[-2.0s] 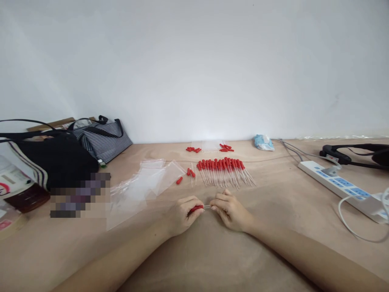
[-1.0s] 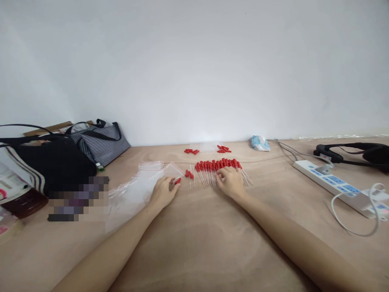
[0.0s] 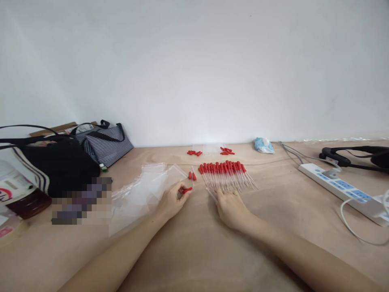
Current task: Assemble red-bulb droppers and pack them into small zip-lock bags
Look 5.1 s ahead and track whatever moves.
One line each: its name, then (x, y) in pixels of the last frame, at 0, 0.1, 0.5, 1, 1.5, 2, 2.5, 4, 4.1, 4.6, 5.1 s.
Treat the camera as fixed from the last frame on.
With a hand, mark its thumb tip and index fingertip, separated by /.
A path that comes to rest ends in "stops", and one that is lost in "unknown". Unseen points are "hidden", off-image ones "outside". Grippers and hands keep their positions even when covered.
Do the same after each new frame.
red rubber bulb: (187, 190) (190, 194) (196, 198) (198, 200) (198, 206) (198, 204) (199, 209) (196, 172) stops
clear dropper tube: (211, 195) (215, 198) (213, 196) (211, 200) (212, 206) (210, 205) (212, 207) hidden hidden (201, 182) (201, 182)
red rubber bulb: (190, 175) (190, 175) (190, 175) (190, 175) (190, 175) (190, 175) (190, 175) (188, 171) (187, 171) (188, 197) (194, 198)
left hand: (188, 191)/(187, 191) (193, 195)/(194, 190) (199, 200)/(201, 199) (199, 200)/(205, 199) (202, 207)/(204, 209) (202, 206)/(204, 205) (204, 210)/(205, 212) (188, 174)/(187, 172) (186, 174)/(185, 170) (188, 200)/(192, 198) (196, 199)/(197, 201)
right hand: (221, 202)/(216, 199) (222, 205)/(219, 201) (219, 197)/(219, 201) (214, 201)/(215, 204) (216, 203)/(219, 209) (213, 204)/(214, 213) (214, 205)/(217, 211) (193, 179)/(197, 179) (193, 182)/(196, 181) (210, 208)/(214, 206) (213, 201)/(213, 204)

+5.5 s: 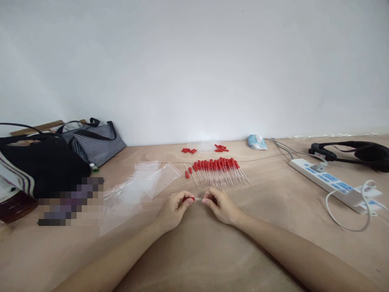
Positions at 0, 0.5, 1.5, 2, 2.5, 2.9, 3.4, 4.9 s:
red rubber bulb: (190, 200) (190, 207) (193, 168) hidden hidden hidden hidden hidden
clear dropper tube: (202, 200) (203, 205) (196, 177) hidden hidden hidden hidden hidden
red rubber bulb: (187, 174) (187, 174) (187, 174) (185, 173) (184, 173) (182, 195) (187, 194) (193, 205)
clear dropper tube: hidden hidden hidden hidden hidden (210, 196) (207, 200) (204, 203)
left hand: (192, 198)/(193, 202) (195, 205)/(195, 209) (183, 192)/(182, 188) (186, 175)/(188, 176) (182, 176)/(182, 173) (178, 198)/(185, 194) (191, 194)/(192, 196) (196, 206)/(197, 207)
right hand: (203, 199)/(205, 203) (205, 203)/(204, 207) (198, 174)/(198, 174) (190, 175)/(192, 175) (191, 175)/(191, 176) (226, 194)/(225, 195) (210, 199)/(212, 200) (207, 203)/(209, 206)

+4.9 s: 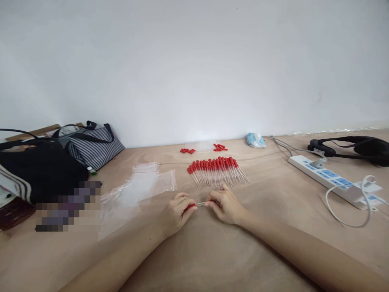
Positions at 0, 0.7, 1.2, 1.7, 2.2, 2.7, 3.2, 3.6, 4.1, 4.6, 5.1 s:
red rubber bulb: (190, 207) (198, 188) (210, 165) hidden hidden hidden hidden hidden hidden hidden hidden
clear dropper tube: (204, 204) (210, 191) hidden hidden hidden hidden hidden hidden hidden hidden hidden
small clear zip-lock bag: (158, 182) (158, 182) (157, 183) (176, 202) (189, 213) (189, 212) (194, 214) (194, 213) (197, 215) (198, 215) (196, 217)
red-bulb dropper: hidden hidden hidden hidden hidden hidden hidden hidden (228, 169) (214, 199) (199, 210)
left hand: (195, 207)/(197, 208) (191, 199)/(189, 183) (168, 187)/(168, 191) (191, 201)/(188, 208) (196, 223)/(201, 201) (195, 222)/(201, 197) (190, 222)/(198, 200) (192, 222)/(198, 205) (184, 224)/(194, 202) (189, 222)/(195, 202) (188, 220)/(196, 206)
right hand: (207, 203)/(209, 206) (209, 191)/(206, 193) (210, 171)/(207, 171) (212, 194)/(210, 192) (213, 215)/(206, 211) (211, 241)/(195, 215) (215, 199)/(212, 201) (208, 164)/(212, 164) (232, 161)/(234, 159) (224, 191)/(227, 189) (222, 177)/(220, 179)

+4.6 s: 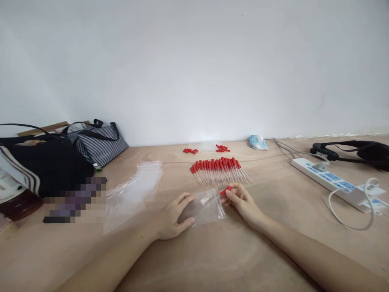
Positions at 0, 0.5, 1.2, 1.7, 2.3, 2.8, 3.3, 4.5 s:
red-bulb dropper: (219, 195) (204, 204) (204, 204) (204, 204) (204, 204) (204, 204) (204, 204) hidden
red-bulb dropper: hidden hidden (237, 169) (218, 199) (209, 211) (209, 211) (209, 211) hidden
red-bulb dropper: hidden hidden hidden hidden hidden (228, 166) (231, 190) (206, 204)
left hand: (192, 219)/(198, 200) (191, 216)/(199, 204) (186, 223)/(200, 205) (191, 226)/(199, 201) stops
right hand: (227, 189)/(230, 188) (224, 177)/(223, 178) (239, 156)/(242, 156) (226, 192)/(231, 193) (229, 167)/(228, 168) (226, 153)/(228, 155) (240, 179)/(242, 181) (224, 157)/(224, 159)

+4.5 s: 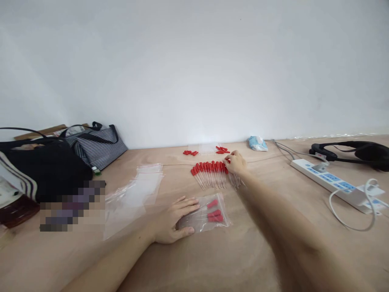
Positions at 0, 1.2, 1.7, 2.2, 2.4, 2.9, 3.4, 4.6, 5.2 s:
red-bulb dropper: (230, 169) (210, 204) (207, 203) (207, 203) (207, 203) hidden hidden hidden hidden
red-bulb dropper: hidden hidden (238, 169) (244, 174) (238, 188) (218, 200) (208, 205) hidden hidden
right hand: (224, 159)/(224, 161) (216, 198)/(215, 199) (234, 161)/(236, 160) (248, 157)/(249, 159) (249, 175)/(250, 177) (226, 193)/(229, 195) (216, 201)/(220, 204) (216, 206)/(217, 207) (215, 215)/(210, 204)

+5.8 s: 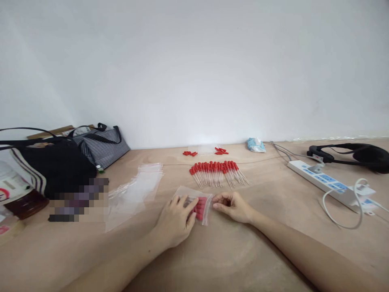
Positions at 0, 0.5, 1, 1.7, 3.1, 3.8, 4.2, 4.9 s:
small clear zip-lock bag: (193, 204) (184, 189) (177, 176) stops
small clear zip-lock bag: (123, 213) (122, 208) (122, 204) (203, 211) (208, 206) stops
red-bulb dropper: hidden hidden hidden hidden (219, 167) (232, 185) (210, 206) (206, 209)
right hand: (213, 207)/(212, 206) (214, 208)/(213, 208) (215, 208)/(213, 209) (216, 207)/(217, 207) (213, 162)/(215, 162) (239, 170)/(241, 174) (220, 199)/(223, 199) (219, 163)/(218, 163)

